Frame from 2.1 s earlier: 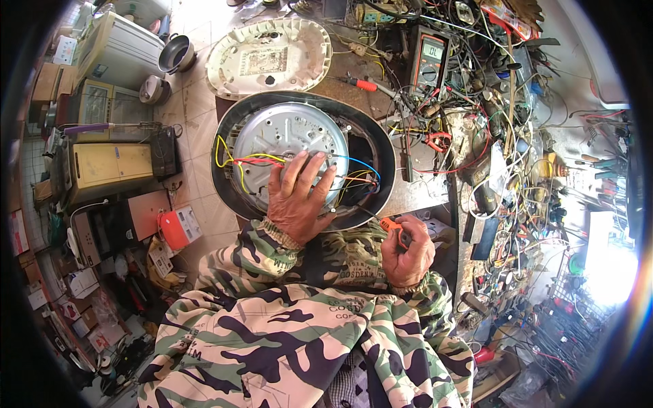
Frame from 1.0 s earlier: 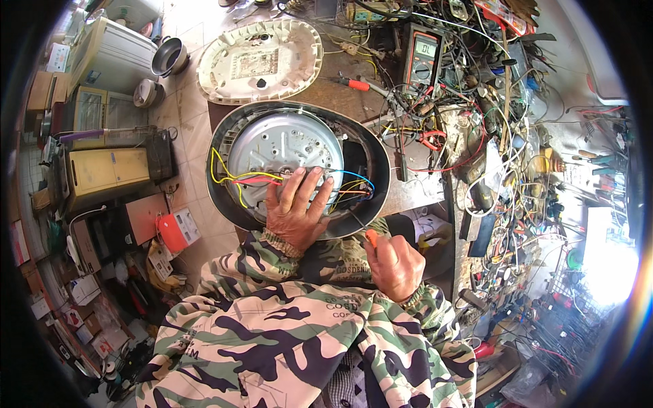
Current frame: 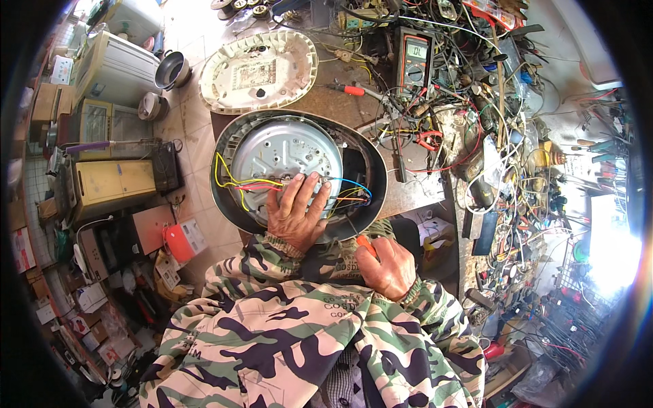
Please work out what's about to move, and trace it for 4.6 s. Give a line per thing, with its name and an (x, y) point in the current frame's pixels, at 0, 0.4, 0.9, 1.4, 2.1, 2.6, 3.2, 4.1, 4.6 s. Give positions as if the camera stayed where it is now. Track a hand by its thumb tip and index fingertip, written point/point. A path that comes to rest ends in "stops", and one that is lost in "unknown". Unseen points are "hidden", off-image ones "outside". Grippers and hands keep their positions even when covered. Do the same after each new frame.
orange-handled screwdriver: (362, 240) (365, 238) (373, 244) (376, 247) (372, 238) hidden hidden hidden hidden
left hand: (322, 222)/(328, 188) (324, 222)/(330, 188) (323, 218)/(329, 186) (326, 211)/(337, 192) (326, 214)/(335, 189) (327, 215)/(335, 189) (331, 213)/(338, 191) (340, 210)/(343, 186) (338, 207)/(342, 184)
right hand: (361, 260)/(364, 248) (366, 255)/(371, 247) (372, 257)/(389, 256) (379, 267)/(393, 261) (383, 253)/(384, 242) (386, 249)/(389, 232) (387, 259)/(391, 242) (388, 241)/(396, 235) (383, 237)/(389, 233)

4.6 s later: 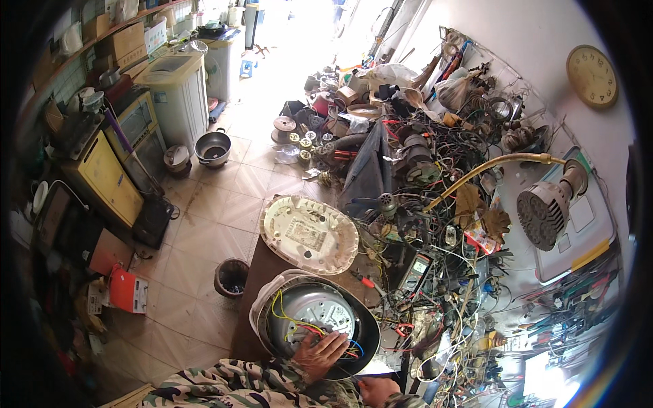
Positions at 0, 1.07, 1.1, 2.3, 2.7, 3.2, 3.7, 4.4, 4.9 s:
orange-handled screwdriver: hidden (364, 387) (362, 388) (365, 377) stops
left hand: (337, 358)/(345, 344) (335, 361)/(345, 346) (334, 362)/(344, 347) (320, 361)/(340, 338) (320, 360)/(340, 336) stops
right hand: (356, 385)/(359, 384) (363, 390)/(362, 390) (361, 395)/(362, 393) (359, 387)/(368, 380) (360, 389)/(366, 373) (365, 384)/(376, 369) (363, 381)/(373, 370) stops

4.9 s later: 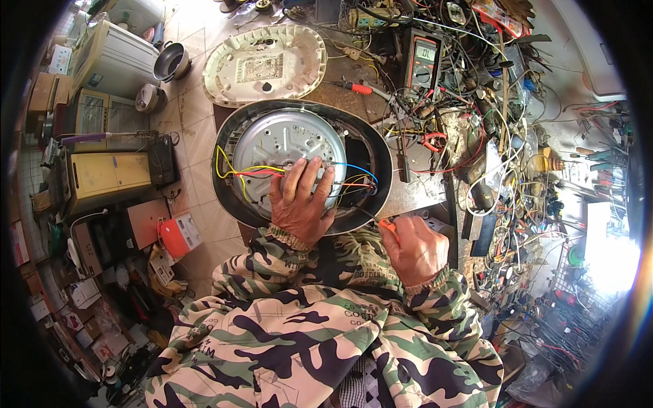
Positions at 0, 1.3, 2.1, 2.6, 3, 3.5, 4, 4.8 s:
orange-handled screwdriver: (384, 225) (387, 225) (405, 237) (446, 249) (476, 236) (467, 254) (435, 238) (392, 207)
left hand: (329, 209)/(333, 172) (329, 206)/(333, 169) (328, 207)/(331, 171) (357, 218)/(359, 180) (353, 161)/(345, 160) (323, 82)/(323, 77) (306, 122)/(307, 94) (301, 212)/(295, 188)
right hand: (394, 244)/(396, 223) (392, 235)/(394, 212) (417, 253)/(418, 229) (457, 269)/(473, 248) (481, 260)/(504, 246) (467, 272)/(484, 261) (441, 252)/(460, 236) (397, 216)/(407, 202)

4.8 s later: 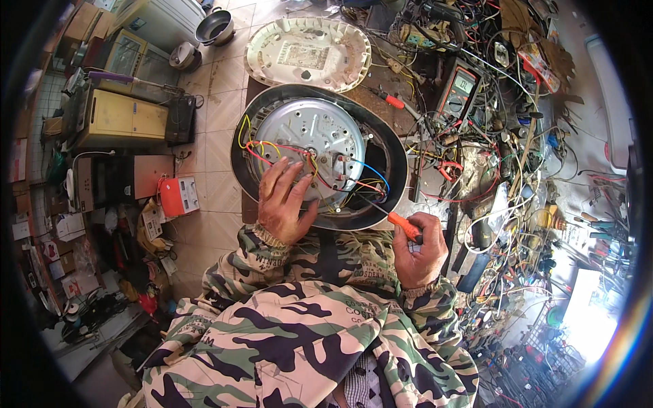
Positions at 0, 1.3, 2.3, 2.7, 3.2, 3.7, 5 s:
orange-handled screwdriver: (397, 219) (388, 232) (388, 231) (390, 229) (388, 230) (413, 252) (471, 256)
right hand: (400, 229)/(413, 219) (382, 244)/(397, 224) (382, 245)/(401, 225) (385, 239)/(403, 220) (391, 250)/(394, 234) (415, 269)/(423, 256) (461, 267)/(465, 265)

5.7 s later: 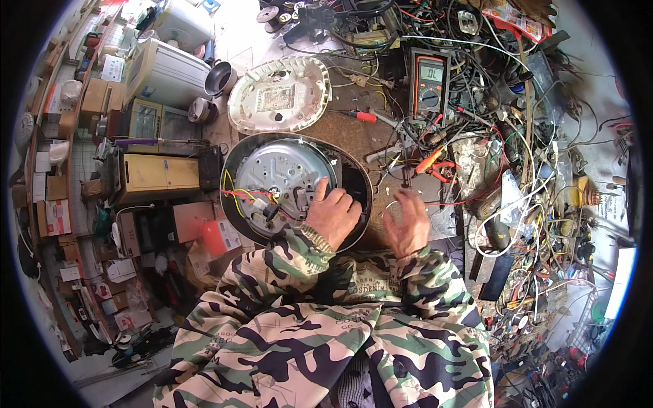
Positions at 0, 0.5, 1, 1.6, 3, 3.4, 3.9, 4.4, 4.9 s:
circuit board assembly in black holder: (354, 186) (354, 186) (354, 186) (360, 212) (342, 214) (342, 229) (347, 231) (346, 227) (349, 232)
left hand: (348, 216)/(354, 209) (344, 219)/(349, 217) (319, 228)/(320, 219) (357, 258)/(347, 237) (340, 234)/(330, 217) (305, 240)/(309, 230) (305, 225)/(316, 215) (299, 226)/(317, 216) (304, 234)/(320, 224)
right hand: (385, 213)/(399, 191) (366, 218)/(376, 196) (373, 208)/(372, 190) (369, 189)/(367, 187) (339, 193)/(329, 186) (354, 152)/(354, 152) (383, 178)/(360, 200) (393, 176)/(370, 196) (396, 183)/(372, 200)

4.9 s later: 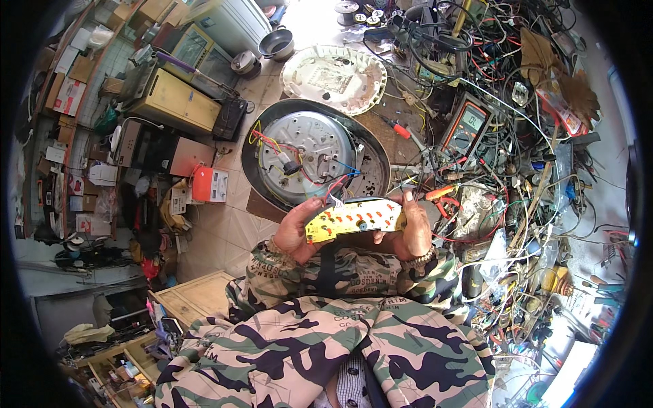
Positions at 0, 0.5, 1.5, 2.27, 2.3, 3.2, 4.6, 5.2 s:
circuit board assembly in black holder: (353, 217) (356, 224) (355, 222) (344, 231) (344, 231) (340, 226) stops
left hand: (314, 201)/(331, 199) (317, 209)/(332, 204) (307, 210)/(329, 205) (314, 224)/(325, 213) (314, 224)/(325, 213) (312, 220)/(323, 206) stops
right hand: (411, 192)/(384, 199) (413, 200)/(384, 206) (411, 202)/(382, 210) (374, 246)/(368, 222) (373, 246)/(368, 222) (370, 242)/(365, 217) (374, 241)/(367, 219) (365, 251)/(367, 219)

